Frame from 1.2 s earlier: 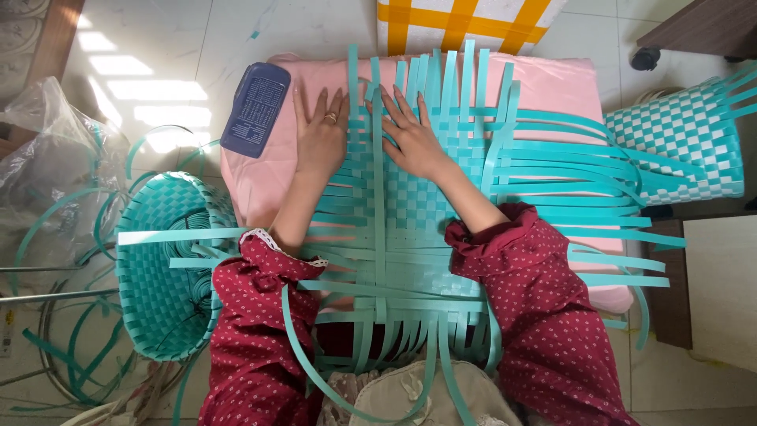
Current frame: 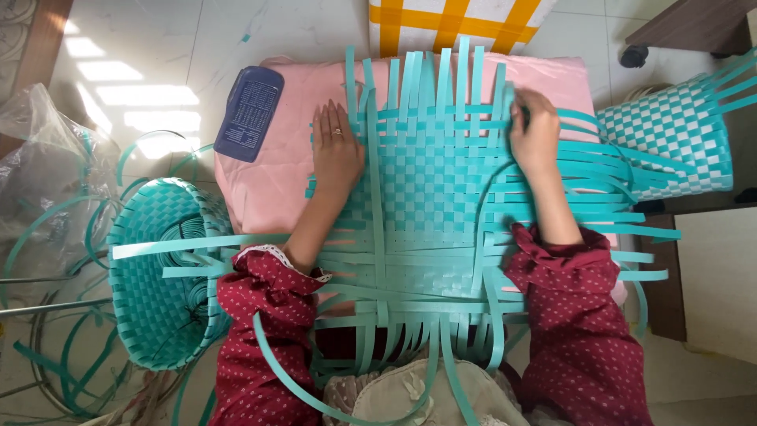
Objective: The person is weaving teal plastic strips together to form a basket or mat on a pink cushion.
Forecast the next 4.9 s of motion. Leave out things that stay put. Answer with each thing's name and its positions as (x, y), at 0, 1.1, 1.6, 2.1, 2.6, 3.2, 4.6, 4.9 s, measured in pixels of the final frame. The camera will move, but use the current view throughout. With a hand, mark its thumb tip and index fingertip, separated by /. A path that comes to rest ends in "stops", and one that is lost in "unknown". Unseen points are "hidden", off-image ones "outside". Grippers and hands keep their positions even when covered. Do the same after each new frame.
left hand: (352, 136)/(339, 106) (367, 137)/(336, 102) (367, 140)/(338, 109) (367, 139)/(350, 107) (366, 140)/(348, 107) (369, 137)/(347, 107) (358, 136)/(349, 108) (357, 135)/(348, 107)
right hand: (514, 108)/(514, 97) (499, 115)/(502, 120) (404, 139)/(412, 104) (405, 144)/(409, 112) (382, 152)/(388, 117) (376, 152)/(385, 116) (368, 148)/(364, 120) (376, 147)/(371, 121)

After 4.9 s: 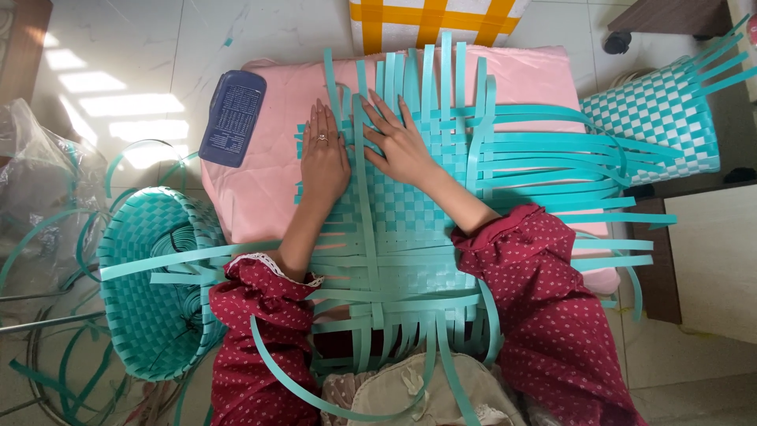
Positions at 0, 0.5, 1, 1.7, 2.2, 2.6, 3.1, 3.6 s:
left hand: (340, 136)/(329, 109) (338, 137)/(323, 111) (332, 137)/(326, 110) (329, 138)/(323, 109) (324, 138)/(304, 103) (325, 140)/(308, 97) (324, 144)/(305, 97) (327, 142)/(315, 97)
right hand: (359, 147)/(352, 121) (344, 146)/(336, 113) (348, 152)/(346, 113) (345, 152)/(342, 116) (341, 141)/(340, 109) (336, 146)/(339, 108) (335, 148)/(327, 121) (342, 155)/(337, 121)

